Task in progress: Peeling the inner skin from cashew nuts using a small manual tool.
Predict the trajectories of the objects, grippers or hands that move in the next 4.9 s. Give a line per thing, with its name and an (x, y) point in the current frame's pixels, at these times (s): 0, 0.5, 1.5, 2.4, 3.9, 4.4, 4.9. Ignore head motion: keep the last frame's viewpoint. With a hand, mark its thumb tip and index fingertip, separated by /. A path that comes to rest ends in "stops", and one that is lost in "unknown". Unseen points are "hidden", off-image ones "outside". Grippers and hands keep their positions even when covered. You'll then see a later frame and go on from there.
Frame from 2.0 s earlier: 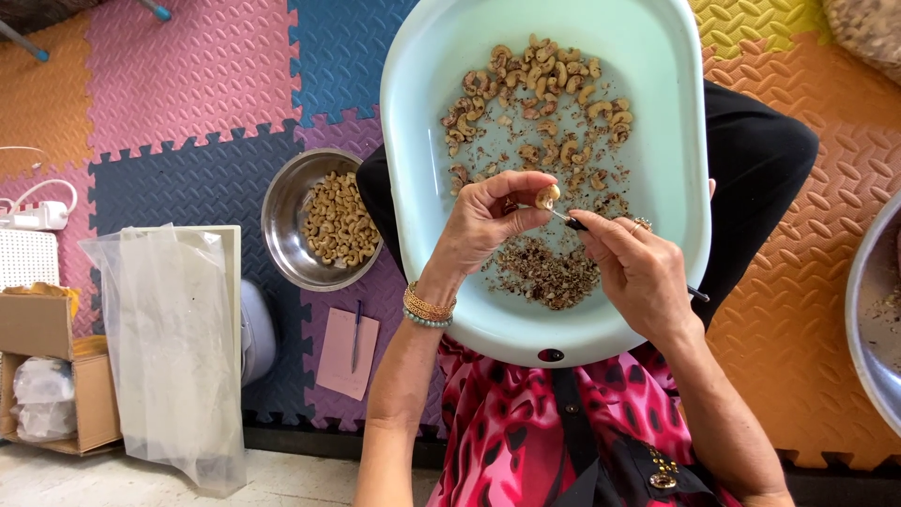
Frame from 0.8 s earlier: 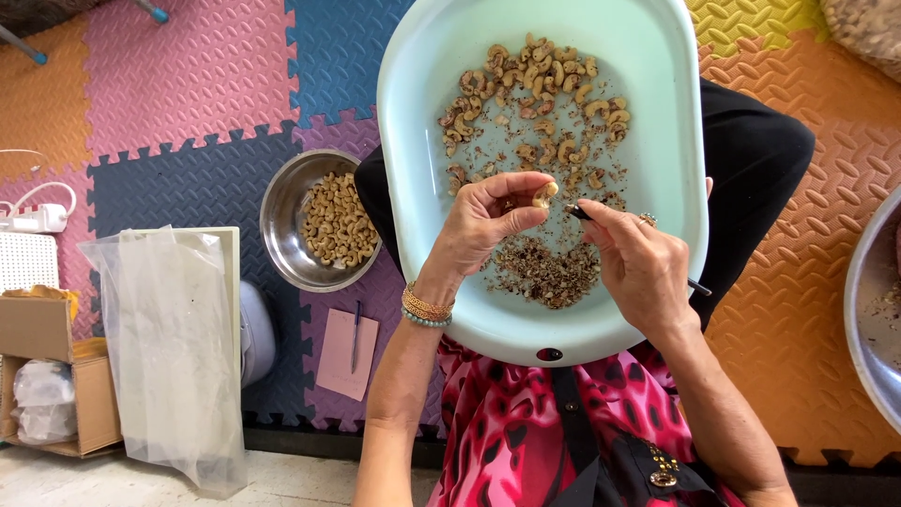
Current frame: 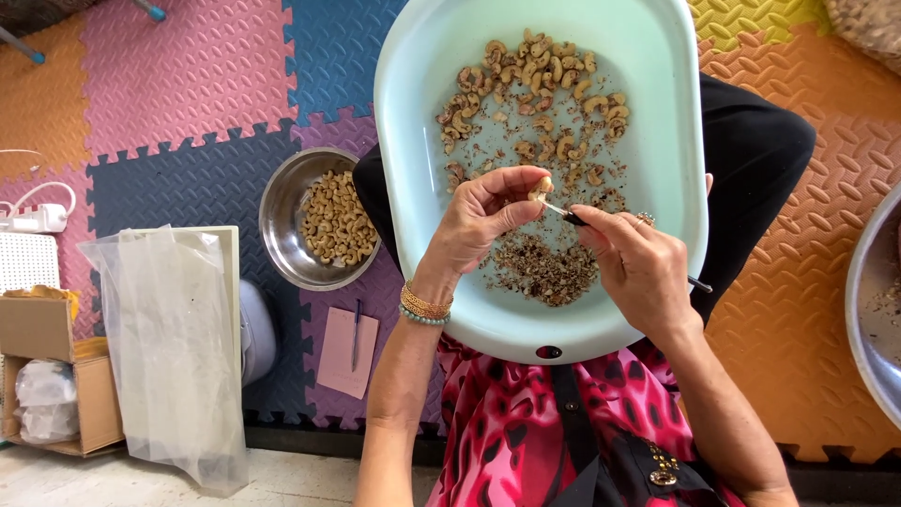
left hand: (537, 207)/(539, 174) (533, 208)/(537, 179) (542, 214)/(539, 178) (541, 212)/(540, 178) (537, 214)/(540, 181) (544, 222)/(537, 185) (548, 222)/(539, 188)

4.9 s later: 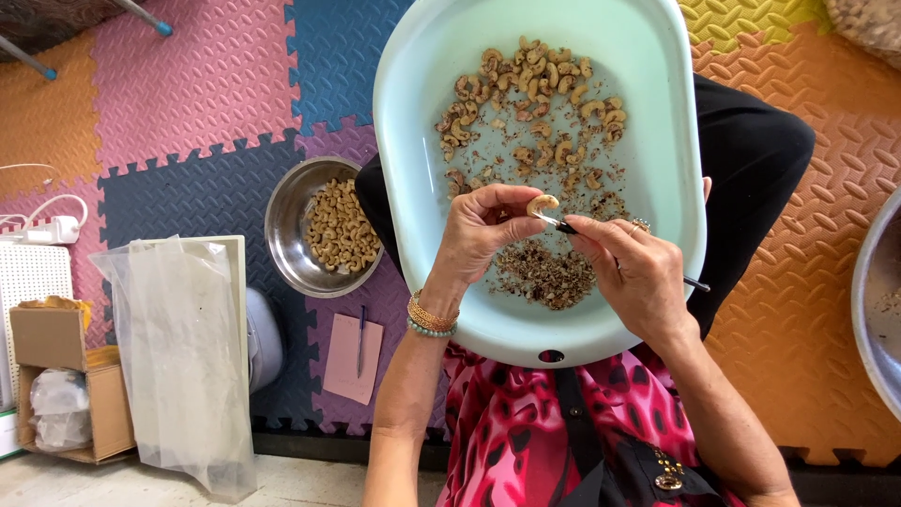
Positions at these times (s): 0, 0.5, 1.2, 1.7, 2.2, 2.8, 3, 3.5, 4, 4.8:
small black-handled peeling knife: (566, 228) (565, 220) (572, 215) (570, 223) (571, 213) (575, 214) (574, 215) (571, 219) (583, 217) (578, 219)
left hand: (543, 228)/(534, 195) (536, 216)/(533, 188) (542, 213)/(537, 184) (546, 216)/(538, 188) (547, 218)/(539, 189) (538, 209)/(537, 187) stops
right hand: (581, 235)/(570, 223) (581, 227)/(571, 216) (585, 223)/(576, 207) (589, 227)/(577, 217) (592, 222)/(576, 209) (587, 220)/(573, 207) (589, 223)/(578, 210) stops

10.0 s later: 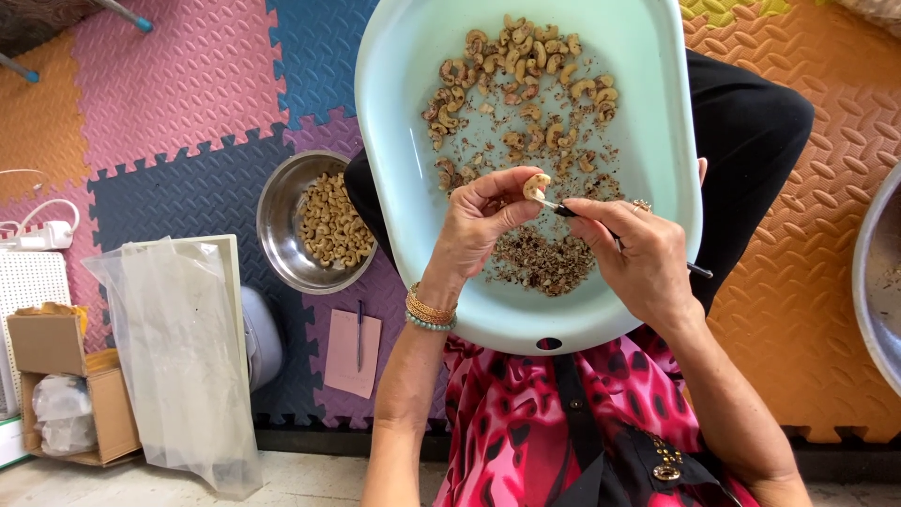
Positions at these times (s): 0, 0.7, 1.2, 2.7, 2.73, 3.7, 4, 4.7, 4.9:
cashew nut: (535, 186) (537, 190) (538, 187) (547, 186) stops
small black-handled peeling knife: (565, 211) (561, 210) (559, 210) (571, 204) (571, 204) (584, 198) stops
right hand: (578, 218)/(568, 203) (581, 215)/(569, 202) (578, 216)/(568, 205) (585, 210)/(574, 197) (585, 210)/(574, 197) (592, 208)/(590, 194) (596, 203)/(585, 194) (595, 209)/(587, 195) (591, 203)/(583, 188)

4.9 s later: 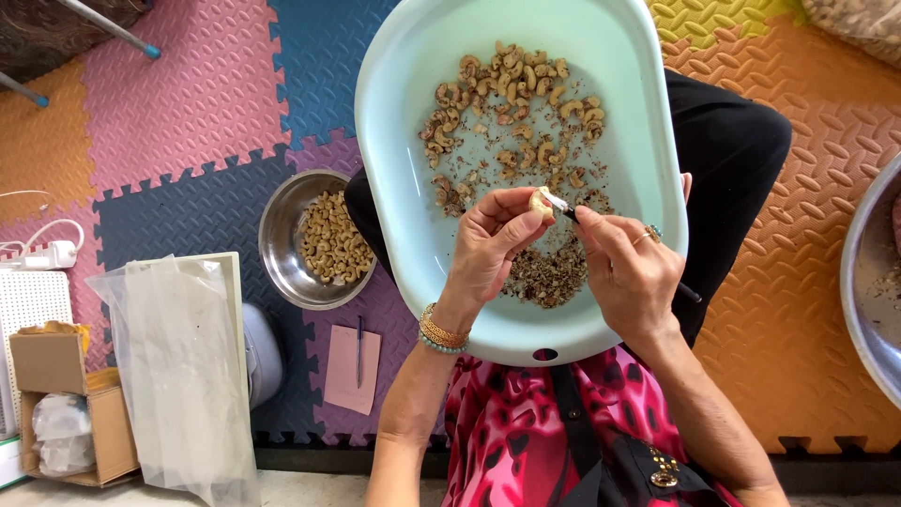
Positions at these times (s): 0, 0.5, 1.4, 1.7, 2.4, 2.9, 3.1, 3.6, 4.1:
left hand: (537, 215)/(535, 192) (537, 217)/(536, 197) (540, 223)/(534, 202) (547, 225)/(536, 208) (547, 228)/(537, 209) (547, 229)/(534, 212) (545, 228)/(536, 209) (530, 207)/(531, 192) (545, 217)/(532, 186)
right hand: (582, 217)/(574, 203) (581, 226)/(573, 214) (586, 231)/(578, 219) (584, 231)/(576, 219) (586, 230)/(578, 218) (586, 224)/(577, 214) (593, 222)/(586, 212) (588, 234)/(583, 222) (587, 233)/(579, 223)

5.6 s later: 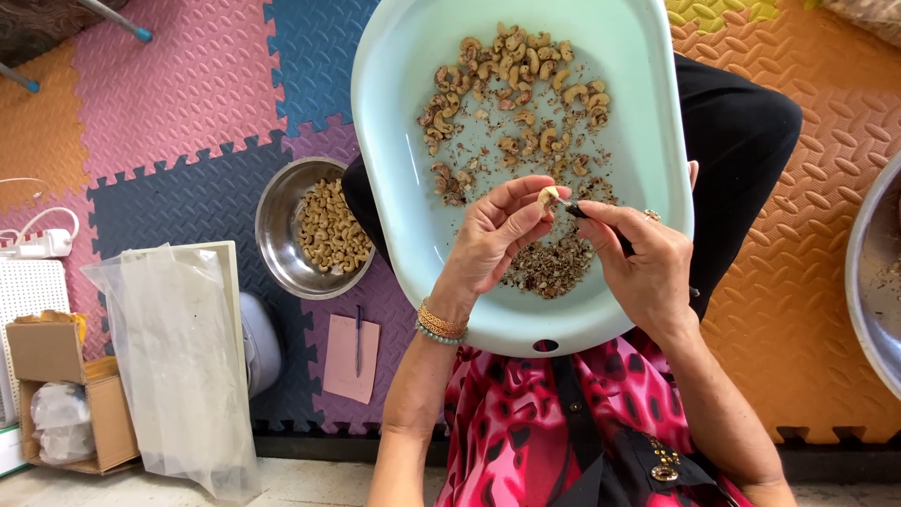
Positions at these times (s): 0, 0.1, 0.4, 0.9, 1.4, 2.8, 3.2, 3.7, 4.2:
left hand: (535, 206)/(545, 178) (534, 208)/(543, 178) (535, 207)/(537, 174) (538, 206)/(534, 179) (536, 207)/(532, 181) (526, 204)/(521, 177) (533, 203)/(519, 185) (542, 210)/(528, 194) (537, 207)/(522, 192)

